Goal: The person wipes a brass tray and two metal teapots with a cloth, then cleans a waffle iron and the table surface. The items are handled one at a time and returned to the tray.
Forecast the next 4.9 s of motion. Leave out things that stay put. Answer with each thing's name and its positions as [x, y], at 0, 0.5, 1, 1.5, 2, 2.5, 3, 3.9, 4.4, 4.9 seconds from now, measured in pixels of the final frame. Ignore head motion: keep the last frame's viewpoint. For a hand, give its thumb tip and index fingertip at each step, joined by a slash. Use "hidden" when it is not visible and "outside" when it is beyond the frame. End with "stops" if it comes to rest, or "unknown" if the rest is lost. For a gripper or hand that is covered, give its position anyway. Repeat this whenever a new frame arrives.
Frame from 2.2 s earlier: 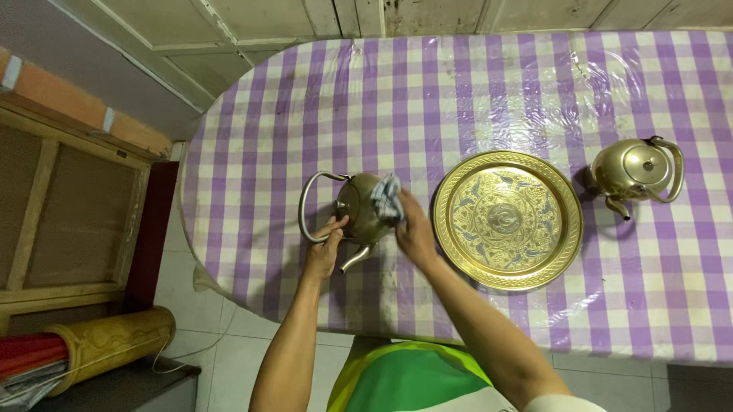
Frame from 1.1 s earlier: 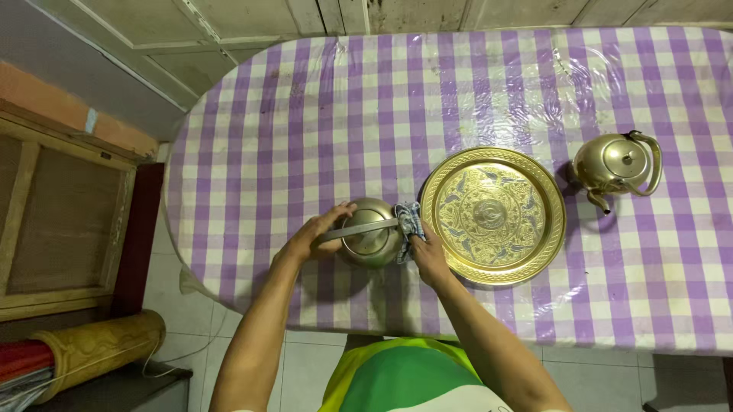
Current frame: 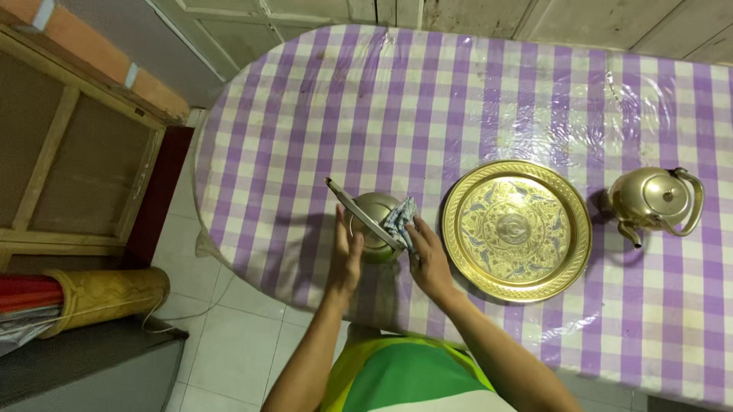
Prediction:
larger metal teapot: [374, 225] [367, 225] [369, 228] [371, 235] [367, 223] [357, 218] [349, 211] [366, 240] stops
blue and white checked cloth: [400, 221] [388, 232] [370, 196] [402, 227] [401, 212] [385, 194] [370, 235] [407, 204] [396, 233] [391, 206]
left hand: [360, 239]/[338, 207] [366, 254]/[348, 220] [348, 254]/[340, 227] [385, 273]/[341, 235] [369, 246]/[332, 215] [342, 233]/[312, 211] [339, 230]/[307, 213] [346, 268]/[342, 221] [344, 267]/[334, 219] [342, 265]/[326, 222]
right hand: [415, 251]/[408, 224] [401, 264]/[392, 235] [384, 202]/[372, 183] [414, 259]/[412, 226] [411, 228]/[405, 204] [395, 211]/[384, 190] [381, 261]/[369, 242] [412, 215]/[411, 196] [406, 254]/[404, 226] [396, 232]/[400, 203]

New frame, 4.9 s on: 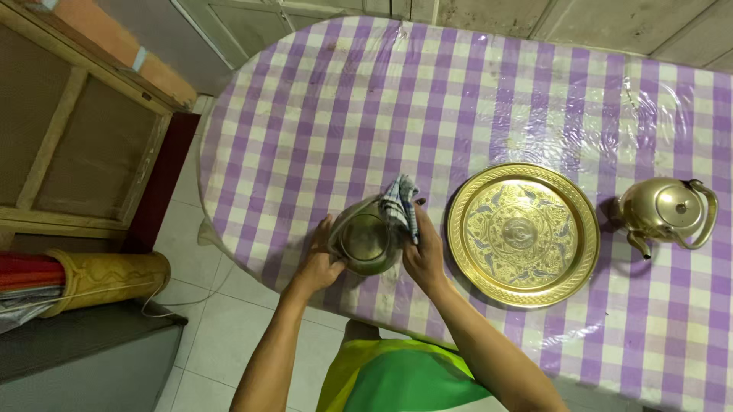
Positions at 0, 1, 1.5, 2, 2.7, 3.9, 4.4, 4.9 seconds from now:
larger metal teapot: [368, 239] [382, 226] [369, 233] [363, 233] [353, 228] [389, 230] [490, 226] [524, 226]
blue and white checked cloth: [401, 205] [331, 224] [405, 200] [404, 273] [380, 223] [422, 256] [507, 260] [529, 259]
left hand: [347, 260]/[334, 217] [345, 255]/[337, 226] [341, 235]/[335, 214] [348, 199]/[366, 191] [391, 259]/[378, 258] [403, 278]/[403, 270] [493, 267]/[493, 262] [529, 259]/[528, 251]
right hand: [404, 231]/[410, 202] [340, 264]/[325, 251] [418, 205]/[408, 184] [413, 273]/[405, 251] [394, 259]/[385, 226] [423, 267]/[421, 254] [504, 269]/[507, 254] [527, 263]/[532, 249]

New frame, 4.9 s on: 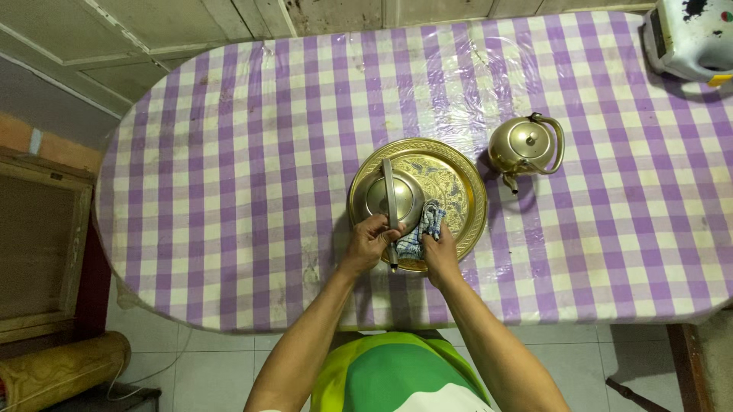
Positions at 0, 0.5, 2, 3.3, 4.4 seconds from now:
larger metal teapot: [392, 203] [392, 200] [400, 197] [412, 194] [412, 194]
smaller brass teapot: [521, 145] [521, 145] [521, 145] [519, 148] [528, 200]
blue and white checked cloth: [423, 230] [425, 228] [473, 243] [578, 193] [542, 174]
left hand: [399, 232]/[403, 225] [409, 230]/[409, 226] [428, 230]/[431, 224] [524, 185]/[531, 175] [538, 222]/[535, 212]
right hand: [422, 235]/[424, 220] [424, 233]/[427, 220] [475, 250]/[478, 235] [586, 203]/[585, 185] [559, 191]/[549, 167]

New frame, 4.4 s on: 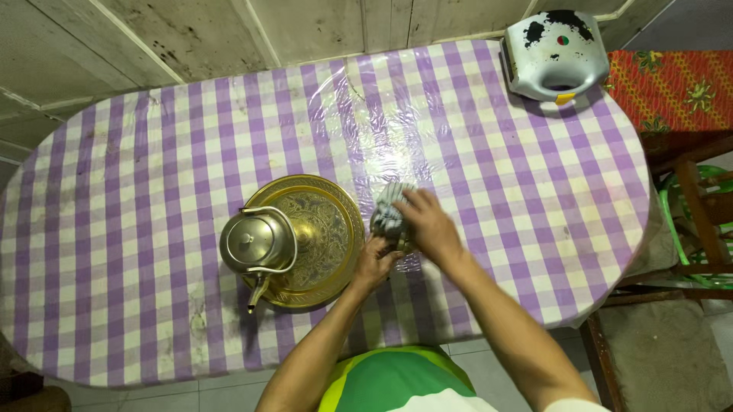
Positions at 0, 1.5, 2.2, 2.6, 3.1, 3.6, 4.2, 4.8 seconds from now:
smaller brass teapot: [391, 232] [396, 228] [399, 226] [400, 227] [402, 230] [406, 228] [406, 221] [398, 219]
blue and white checked cloth: [391, 209] [406, 211] [414, 240] [423, 204] [417, 260] [437, 237] [421, 243] [415, 220]
left hand: [402, 253]/[400, 243] [379, 233]/[379, 223] [378, 235]/[379, 235] [372, 236]/[376, 234] [375, 231]/[377, 228] [382, 206]/[392, 204] [378, 217]/[394, 204] [370, 221]/[362, 195]
right hand: [409, 224]/[395, 203] [422, 237]/[415, 207] [420, 274]/[418, 247] [430, 216]/[426, 201] [418, 261]/[421, 246] [438, 242]/[435, 222] [419, 262]/[431, 236] [424, 248]/[421, 217]

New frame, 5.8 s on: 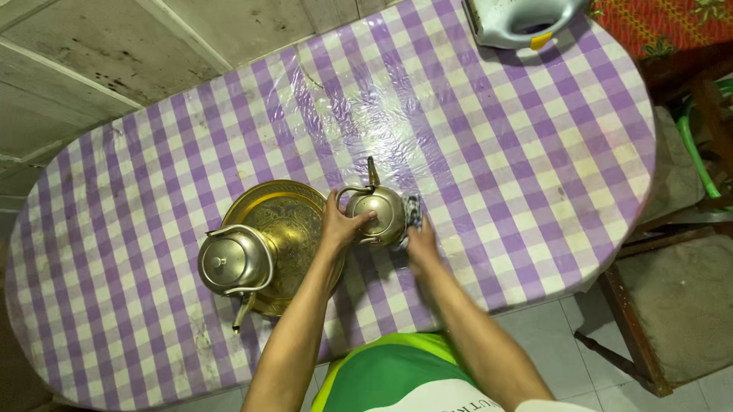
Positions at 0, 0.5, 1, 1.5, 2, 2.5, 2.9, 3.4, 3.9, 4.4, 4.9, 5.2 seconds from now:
smaller brass teapot: [377, 215] [364, 209] [364, 218] [360, 213] [370, 225] [375, 225] [371, 234] [369, 234] [366, 235] [372, 239] stops
blue and white checked cloth: [412, 214] [390, 216] [373, 182] [393, 221] [386, 189] [407, 201] [414, 246] [412, 208] [410, 245] [409, 259] [387, 217] [386, 223]
left hand: [374, 215]/[331, 188] [353, 210]/[333, 193] [353, 216]/[327, 191] [347, 215]/[321, 192] [365, 230]/[338, 190] [369, 229]/[353, 177] [363, 238]/[373, 177] [363, 224]/[385, 204] [384, 270]/[369, 246] [366, 266]/[342, 231] [340, 265]/[364, 240] [344, 240]/[360, 225]
right hand: [410, 229]/[413, 210] [389, 243]/[395, 215] [382, 187]/[372, 177] [392, 236]/[399, 210] [400, 197]/[396, 178] [414, 211]/[408, 195] [422, 246]/[414, 227] [425, 212]/[413, 194] [416, 250]/[411, 232] [414, 270]/[411, 247] [404, 229]/[395, 207] [403, 240]/[396, 214]

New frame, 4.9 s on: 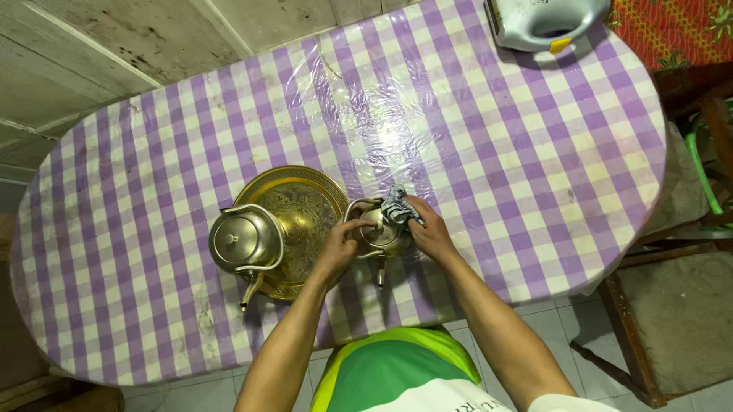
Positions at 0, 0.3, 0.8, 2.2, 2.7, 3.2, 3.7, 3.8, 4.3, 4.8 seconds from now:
smaller brass teapot: [381, 230] [379, 228] [369, 216] [372, 220] [377, 213] [382, 216] [380, 211] [380, 212] [375, 212] [358, 201]
blue and white checked cloth: [399, 207] [398, 212] [397, 195] [407, 232] [410, 217] [415, 219] [419, 225] [415, 226] [407, 241] [407, 241]
left hand: [350, 250]/[375, 228] [356, 226]/[373, 212] [338, 208]/[350, 201] [334, 224]/[346, 210] [353, 219]/[365, 210] [356, 218]/[370, 203] [350, 221]/[362, 193] [350, 220]/[360, 190] [350, 210]/[348, 191] [356, 229]/[348, 202]
right hand: [414, 221]/[407, 199] [413, 230]/[407, 205] [407, 207]/[401, 191] [405, 242]/[411, 229] [417, 222]/[417, 211] [423, 227]/[420, 207] [428, 257]/[419, 224] [423, 254]/[421, 222] [350, 241]/[349, 231] [358, 229]/[361, 222]

